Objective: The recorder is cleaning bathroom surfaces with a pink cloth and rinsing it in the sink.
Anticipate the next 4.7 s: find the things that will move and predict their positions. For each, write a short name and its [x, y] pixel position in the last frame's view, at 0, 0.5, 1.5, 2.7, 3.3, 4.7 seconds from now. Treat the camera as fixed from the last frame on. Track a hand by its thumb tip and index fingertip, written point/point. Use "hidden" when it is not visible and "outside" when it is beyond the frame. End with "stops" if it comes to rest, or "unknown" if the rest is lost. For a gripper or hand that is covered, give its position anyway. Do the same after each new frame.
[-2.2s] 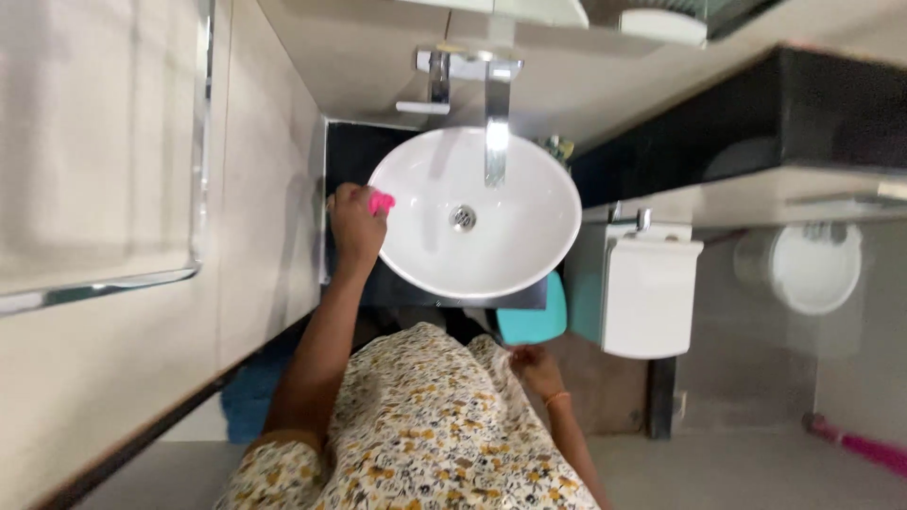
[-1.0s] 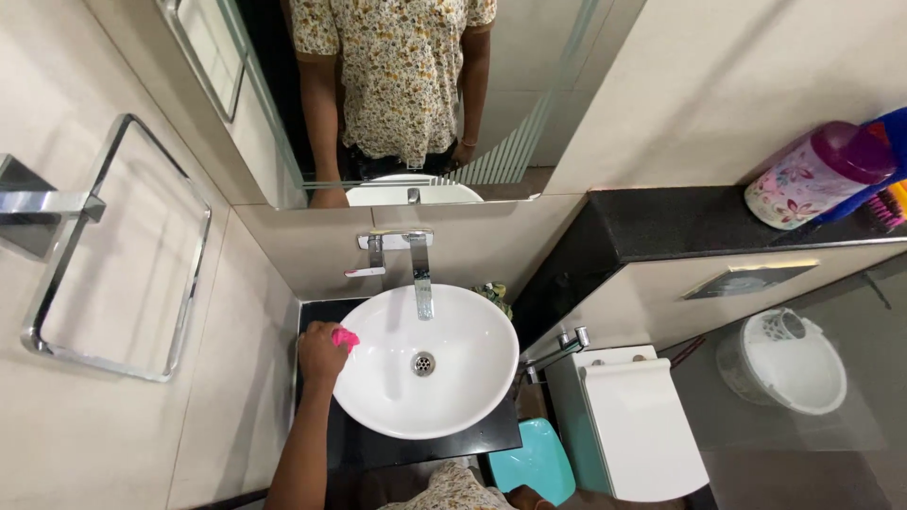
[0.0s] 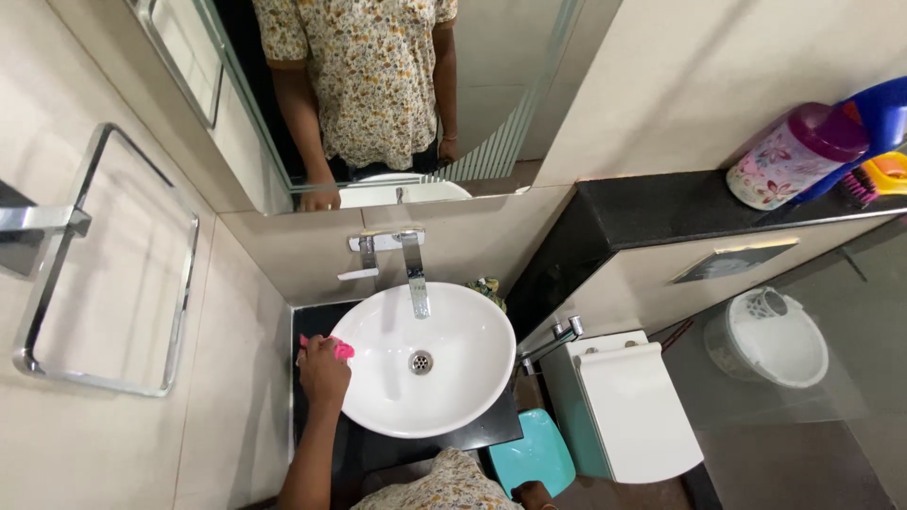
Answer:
pink cloth: [340, 350] [340, 342] [345, 323] [345, 321] [342, 343] [339, 347]
left hand: [340, 356]/[336, 341] [337, 343]/[335, 332] [344, 327]/[337, 313] [346, 321]/[342, 314] [346, 347]/[334, 331] [344, 349]/[330, 337]
right hand: [507, 490]/[515, 496] [503, 483]/[504, 488] [508, 483]/[510, 494] [502, 463]/[504, 471] [513, 485]/[513, 493] [510, 483]/[508, 489]

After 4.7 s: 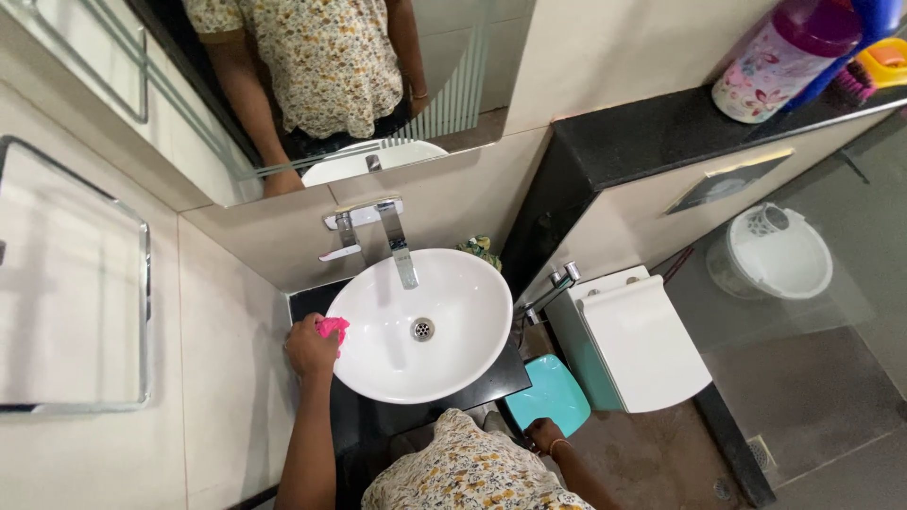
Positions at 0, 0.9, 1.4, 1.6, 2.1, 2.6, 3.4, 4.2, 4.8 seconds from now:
pink cloth: [332, 327] [335, 336] [334, 337] [337, 329] [343, 310] [345, 309] [341, 329] [342, 319] [349, 312]
left hand: [337, 329]/[321, 319] [337, 342]/[322, 329] [337, 342]/[322, 330] [341, 335]/[328, 324] [341, 307]/[341, 301] [342, 313]/[338, 300] [345, 335]/[331, 319] [343, 324]/[333, 311] [348, 317]/[341, 306]
right hand: [525, 428]/[525, 433] [521, 426]/[522, 430] [527, 432]/[525, 431] [521, 418]/[521, 422] [516, 436]/[513, 441] [512, 452]/[512, 457] [536, 420]/[537, 425] [554, 410]/[555, 415] [527, 431]/[525, 435]

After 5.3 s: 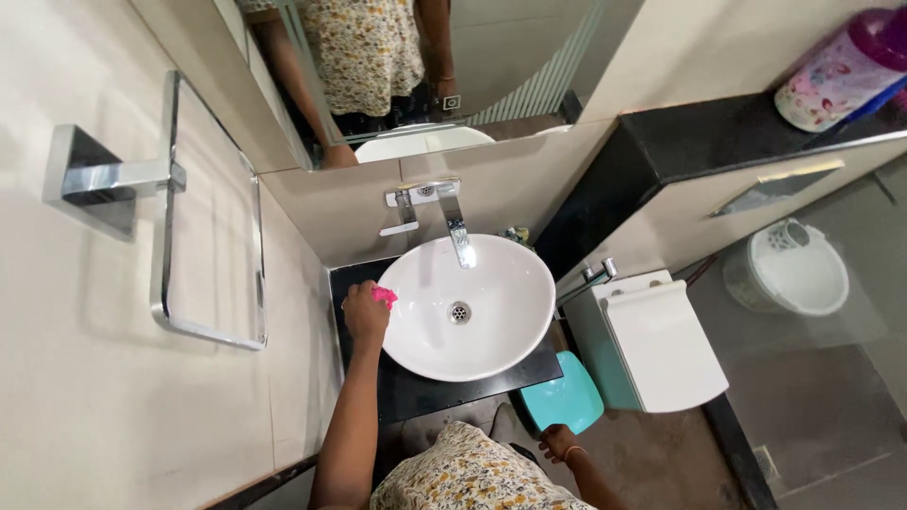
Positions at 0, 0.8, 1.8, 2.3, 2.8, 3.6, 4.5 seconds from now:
pink cloth: [383, 295] [376, 306] [383, 311] [386, 309] [381, 314] [381, 314] [377, 296]
left hand: [382, 299]/[375, 285] [381, 310]/[366, 295] [387, 316]/[373, 302] [388, 314]/[374, 300] [384, 316]/[370, 304] [385, 317]/[369, 304] [377, 300]/[370, 284]
right hand: [540, 433]/[539, 439] [560, 409]/[558, 413] [545, 414]/[540, 418] [536, 418]/[531, 424] [543, 408]/[542, 413] [547, 388]/[547, 392] [532, 425]/[534, 435]

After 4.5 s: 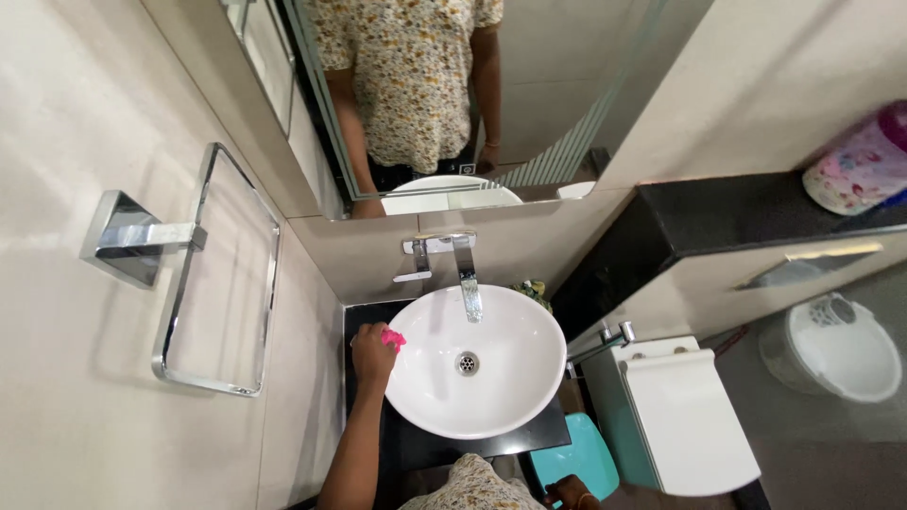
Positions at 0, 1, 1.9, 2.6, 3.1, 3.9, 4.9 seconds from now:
pink cloth: [391, 339] [391, 334] [388, 344] [400, 333] [403, 321] [396, 330] [398, 331]
left hand: [391, 343]/[385, 326] [393, 340]/[385, 324] [390, 349]/[380, 338] [400, 334]/[395, 323] [404, 326]/[398, 315] [397, 336]/[388, 323] [399, 337]/[391, 325]
right hand: [542, 481]/[543, 493] [548, 449]/[551, 461] [559, 452]/[562, 463] [530, 470]/[535, 481] [548, 482]/[551, 497] [556, 458]/[563, 472] [553, 463]/[559, 477]

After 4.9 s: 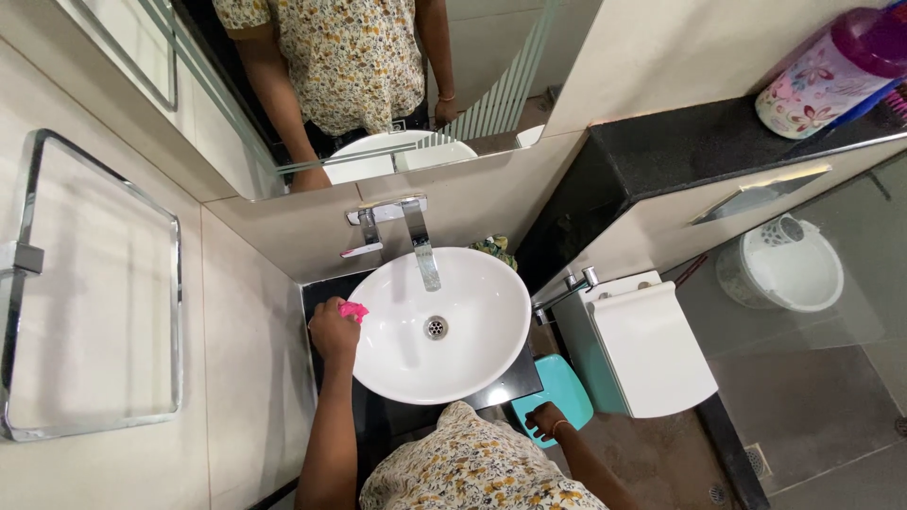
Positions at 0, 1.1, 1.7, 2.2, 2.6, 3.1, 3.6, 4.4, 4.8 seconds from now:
pink cloth: [351, 309] [350, 310] [351, 309] [353, 309] [351, 310] [349, 311] [349, 319] [342, 324] [346, 328]
left hand: [353, 315]/[342, 304] [353, 316]/[342, 303] [354, 316]/[341, 302] [355, 316]/[343, 302] [355, 316]/[343, 303] [351, 316]/[341, 305] [349, 320]/[340, 309] [341, 327]/[334, 316] [349, 327]/[334, 323]

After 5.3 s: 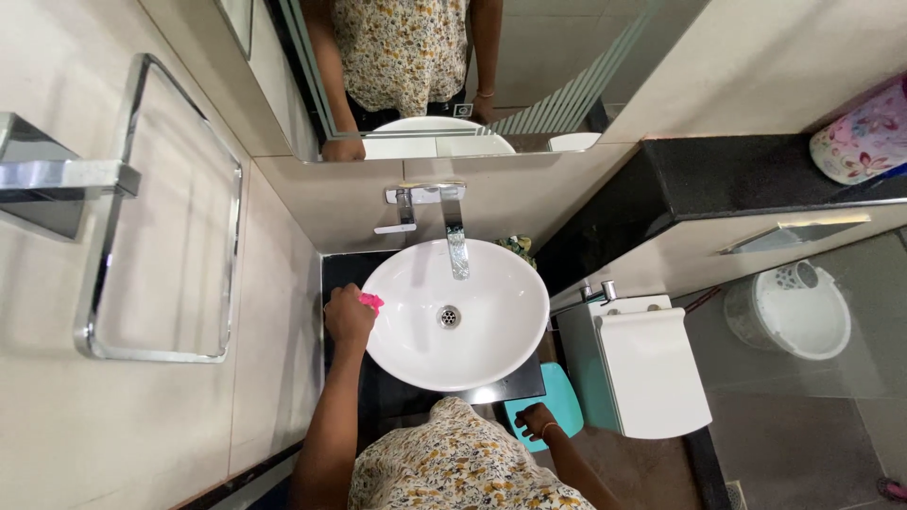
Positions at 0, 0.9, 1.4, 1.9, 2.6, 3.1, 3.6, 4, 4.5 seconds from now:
pink cloth: [368, 300] [368, 301] [365, 301] [357, 292] [378, 279] [366, 301] stops
left hand: [368, 301]/[358, 295] [369, 306]/[359, 294] [367, 305]/[356, 297] [352, 294]/[347, 289] [377, 283]/[368, 274] [367, 307]/[357, 299] stops

